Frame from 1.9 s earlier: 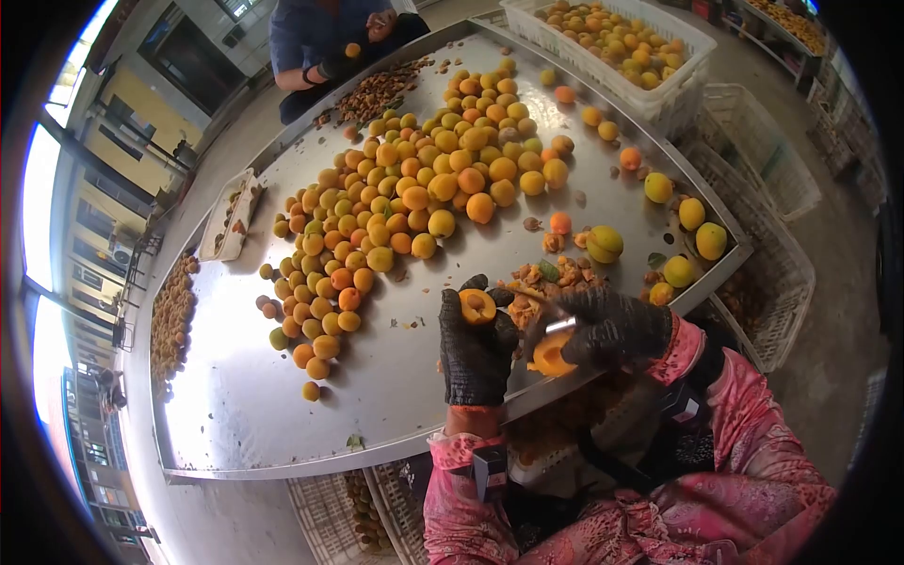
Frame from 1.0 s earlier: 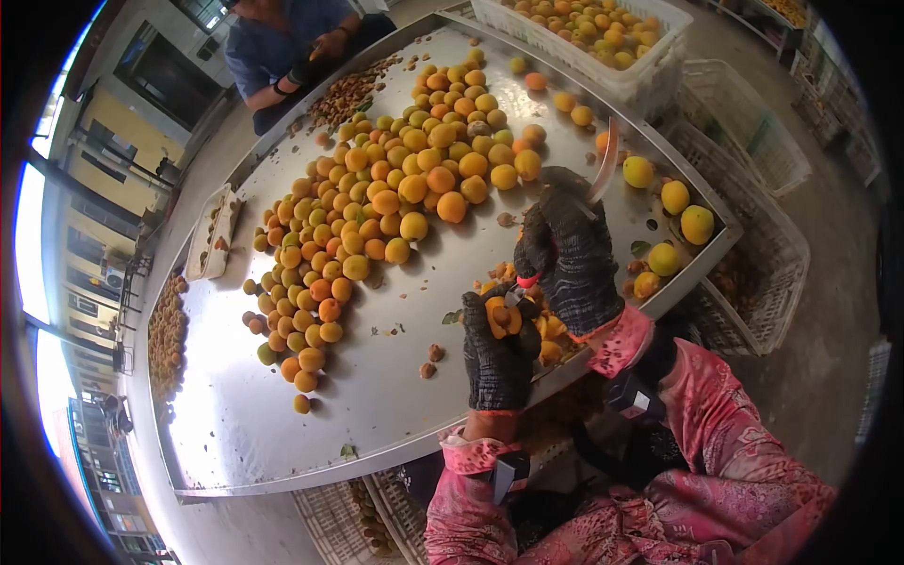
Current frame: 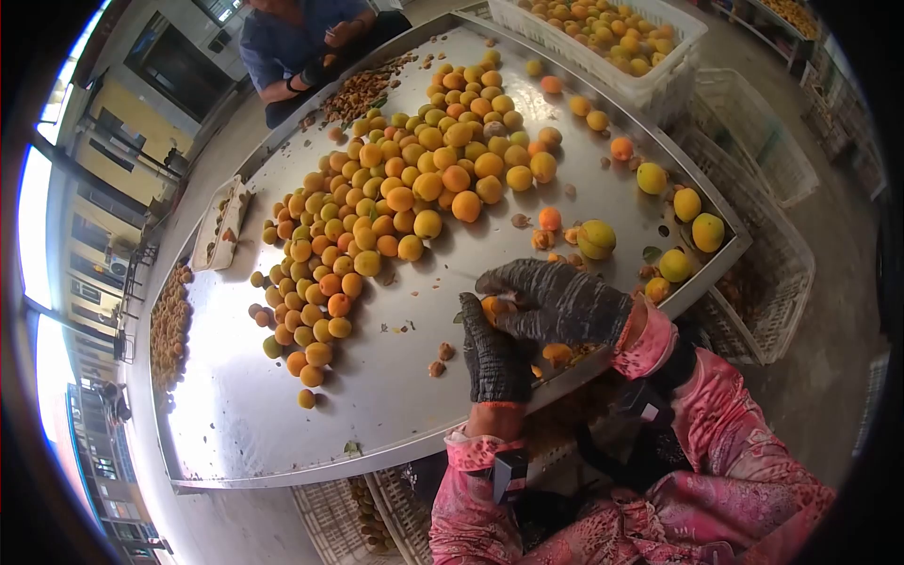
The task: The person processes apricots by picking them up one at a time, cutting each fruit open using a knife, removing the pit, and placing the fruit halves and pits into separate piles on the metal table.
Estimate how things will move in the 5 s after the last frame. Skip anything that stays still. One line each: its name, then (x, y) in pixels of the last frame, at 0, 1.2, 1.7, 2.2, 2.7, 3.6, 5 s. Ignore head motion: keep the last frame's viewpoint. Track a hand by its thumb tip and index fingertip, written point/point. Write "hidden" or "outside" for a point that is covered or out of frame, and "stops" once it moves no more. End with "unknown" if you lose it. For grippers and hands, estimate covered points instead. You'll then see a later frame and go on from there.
curved knife with red handle: (487, 287) (573, 271) (585, 221) (564, 208) (498, 273) (488, 278) (471, 285)
orange apricot: (466, 206) (466, 206) (468, 200) (486, 216) (468, 274) (476, 282) (474, 291)
left hand: (464, 296)/(503, 290) (573, 362)/(555, 331) (477, 201)/(452, 195) (475, 219)/(487, 220) (467, 286)/(460, 257) (458, 282)/(469, 272) (483, 285)/(487, 283)
right hand: (506, 306)/(494, 275) (582, 300)/(580, 270) (595, 258)/(595, 228) (589, 258)/(586, 231) (537, 323)/(525, 302) (512, 330)/(506, 302) (511, 340)/(492, 309)

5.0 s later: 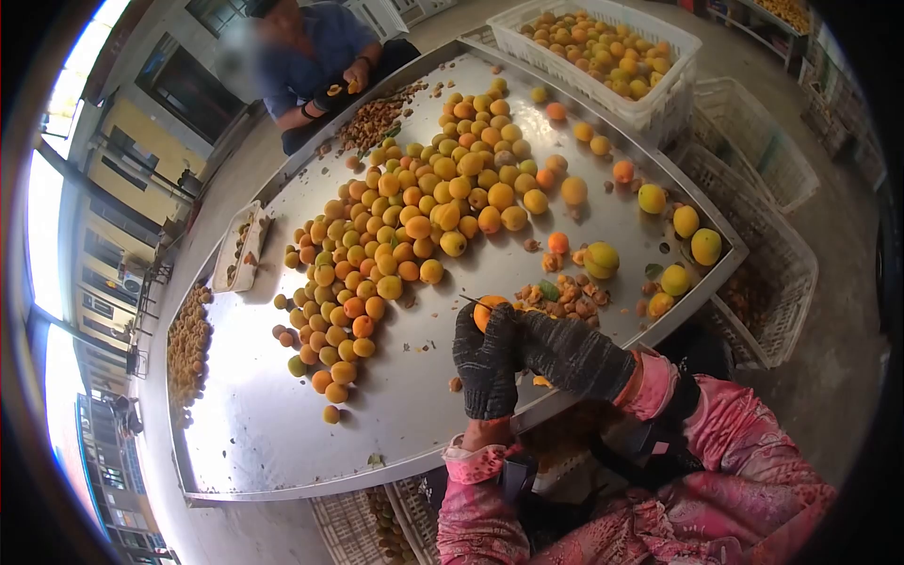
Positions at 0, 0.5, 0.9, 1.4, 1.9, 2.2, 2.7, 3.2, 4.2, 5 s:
curved knife with red handle: (487, 307) (506, 312) (526, 294) (520, 311) (527, 333) (526, 322) (534, 357) (637, 219) (581, 218) (516, 308)
orange apricot: (490, 312) (470, 312) (530, 331) (526, 333) (530, 338) (523, 332) (485, 323) (533, 327) (558, 327) (519, 323)
left hand: (498, 307)/(502, 304) (468, 306)/(476, 307) (544, 350)/(524, 316) (507, 316)/(526, 308) (505, 315)/(527, 311) (493, 315)/(525, 304) (456, 314)/(494, 306) (511, 311)/(536, 302) (544, 319)/(549, 317) (526, 317)/(529, 301)
right hand: (524, 355)/(507, 327) (534, 350)/(525, 332) (537, 359)/(518, 301) (527, 360)/(524, 308) (530, 362)/(527, 319) (527, 358)/(524, 314) (559, 402)/(539, 372) (593, 250)/(583, 230) (557, 248)/(551, 241) (533, 325)/(530, 297)

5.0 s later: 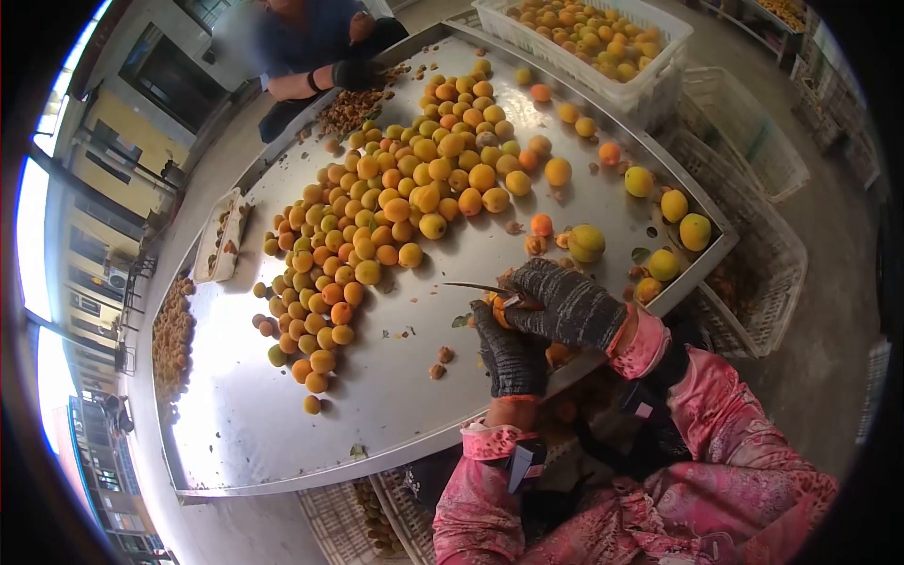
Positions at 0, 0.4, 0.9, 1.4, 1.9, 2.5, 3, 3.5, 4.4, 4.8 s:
curved knife with red handle: (497, 292) (503, 308) (598, 201) (594, 198) (585, 201) (521, 245) (513, 245) (487, 273) (486, 288) (479, 282)
orange apricot: (500, 308) (497, 298) (604, 399) hidden hidden hidden hidden hidden hidden hidden
yellow apricot: (496, 199) (496, 199) (496, 199) (496, 199) (503, 201) (449, 276) (492, 286) (457, 286) (475, 301) (474, 292)
left hand: (508, 302)/(511, 285) (508, 298)/(519, 284) (612, 400)/(604, 359) (512, 249)/(494, 242) (516, 202)/(498, 184) (422, 282)/(451, 260) (485, 291)/(491, 271) (484, 300)/(471, 279) (481, 309)/(475, 279) (467, 297)/(471, 279)
right hand: (515, 310)/(512, 281) (520, 315)/(509, 292) (600, 228)/(605, 202) (602, 222)/(604, 204) (597, 228)/(597, 211) (549, 295)/(531, 271) (522, 288)/(505, 259) (517, 321)/(494, 296) (527, 333)/(495, 308) (520, 332)/(491, 303)

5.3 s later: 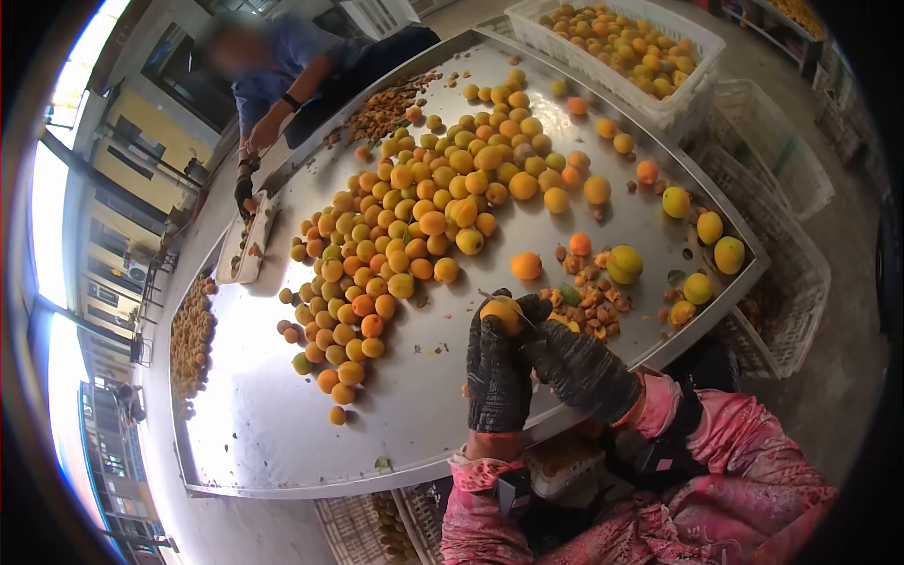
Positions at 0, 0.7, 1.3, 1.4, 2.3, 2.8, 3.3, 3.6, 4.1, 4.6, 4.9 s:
curved knife with red handle: (517, 312) (516, 308) (521, 312) (521, 308) (502, 317) (547, 302) (575, 304) (572, 317) (622, 267) (654, 241) (629, 229)
yellow apricot: (501, 315) (505, 317) (508, 315) (512, 316) (513, 322) (550, 338) (516, 341) (504, 335) (524, 339) (551, 341) (563, 342)
left hand: (482, 322)/(507, 301) (506, 327)/(505, 308) (494, 322)/(512, 314) (502, 321)/(510, 304) (512, 328)/(517, 321) (543, 340)/(547, 329) (501, 323)/(525, 314) (476, 322)/(504, 301) (490, 322)/(534, 315) (517, 320)/(558, 318) (562, 333)/(559, 331)
right hand: (544, 372)/(524, 343) (551, 357)/(527, 335) (546, 360)/(529, 333) (551, 361)/(529, 332) (538, 359)/(519, 350) (549, 362)/(536, 315) (543, 352)/(546, 311) (561, 369)/(544, 345) (595, 294)/(574, 282) (607, 247)/(596, 231) (598, 236)/(590, 229)

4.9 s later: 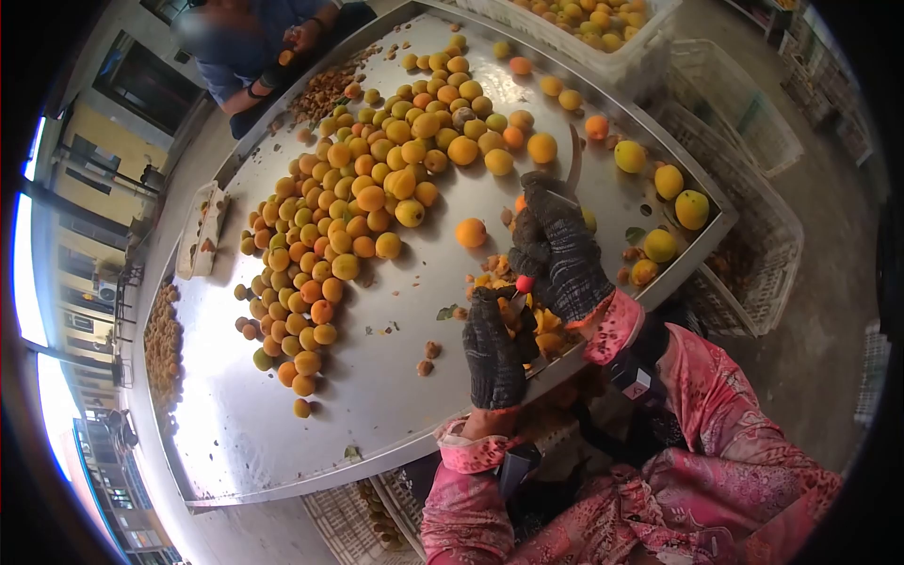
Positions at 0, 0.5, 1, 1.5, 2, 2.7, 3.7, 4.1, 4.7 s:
curved knife with red handle: (572, 184) (497, 302) (477, 309) (497, 282) (527, 241) (567, 185) (501, 259) (471, 284) (466, 286)
yellow apricot: (508, 312) (497, 316) (486, 319) (483, 308) (509, 326) hidden hidden hidden hidden
orange apricot: (472, 233) (472, 233) (472, 233) (472, 233) (472, 233) (472, 233) (465, 267) (451, 288) (457, 295)
left hand: (508, 302)/(507, 300) (512, 303)/(500, 285) (449, 294)/(489, 286) (451, 294)/(488, 284) (513, 330)/(510, 300) (547, 372)/(533, 349) (488, 288)/(480, 264) (453, 299)/(462, 280) (460, 305)/(461, 286)
right hand: (536, 193)/(529, 187) (463, 316)/(451, 292) (495, 326)/(474, 296) (502, 309)/(489, 271) (517, 291)/(520, 269) (571, 218)/(575, 197) (529, 311)/(523, 282) (507, 332)/(490, 302) (509, 337)/(484, 310)

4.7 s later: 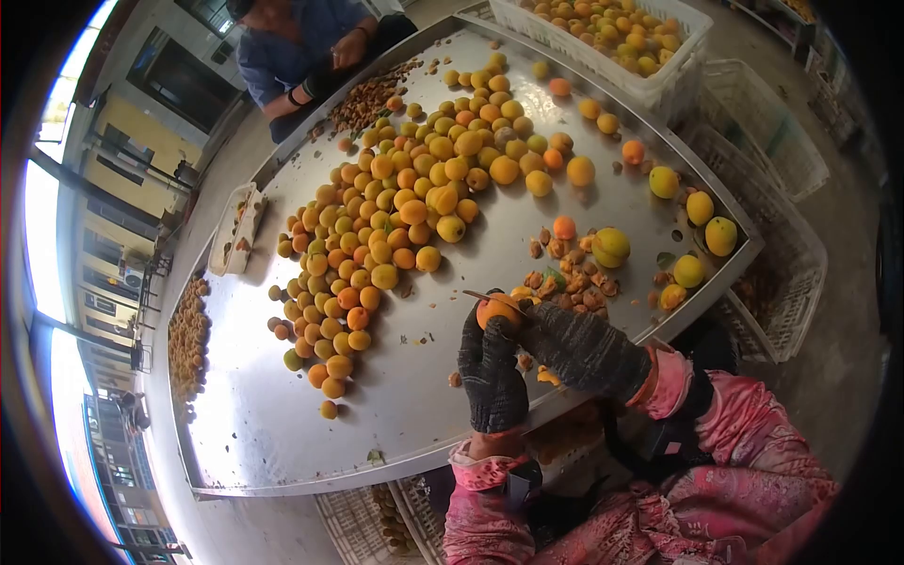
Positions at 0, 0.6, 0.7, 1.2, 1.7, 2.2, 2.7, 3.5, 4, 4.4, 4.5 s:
curved knife with red handle: (506, 304) (505, 311) (501, 308) (501, 309) (503, 314) (504, 324) (539, 281) (553, 302) (538, 370) (632, 220) (626, 221)
orange apricot: (497, 312) (492, 313) (494, 311) (494, 316) (494, 315) (478, 318) (518, 333) (491, 335) (484, 325) (532, 335) (533, 336)
left hand: (500, 322)/(501, 303) (481, 320)/(495, 306) (483, 321)/(495, 303) (480, 319)/(500, 309) (491, 318)/(507, 315) (465, 317)/(491, 316) (506, 325)/(529, 330) (475, 327)/(494, 313) (450, 318)/(493, 302) (494, 317)/(537, 309) (499, 316)/(542, 310)
right hand: (543, 355)/(521, 327) (533, 366)/(513, 334) (538, 361)/(516, 334) (532, 360)/(515, 330) (536, 361)/(514, 334) (526, 357)/(519, 342) (542, 346)/(529, 297) (522, 361)/(528, 316) (556, 412)/(542, 392) (587, 239)/(579, 226) (579, 241)/(571, 229)

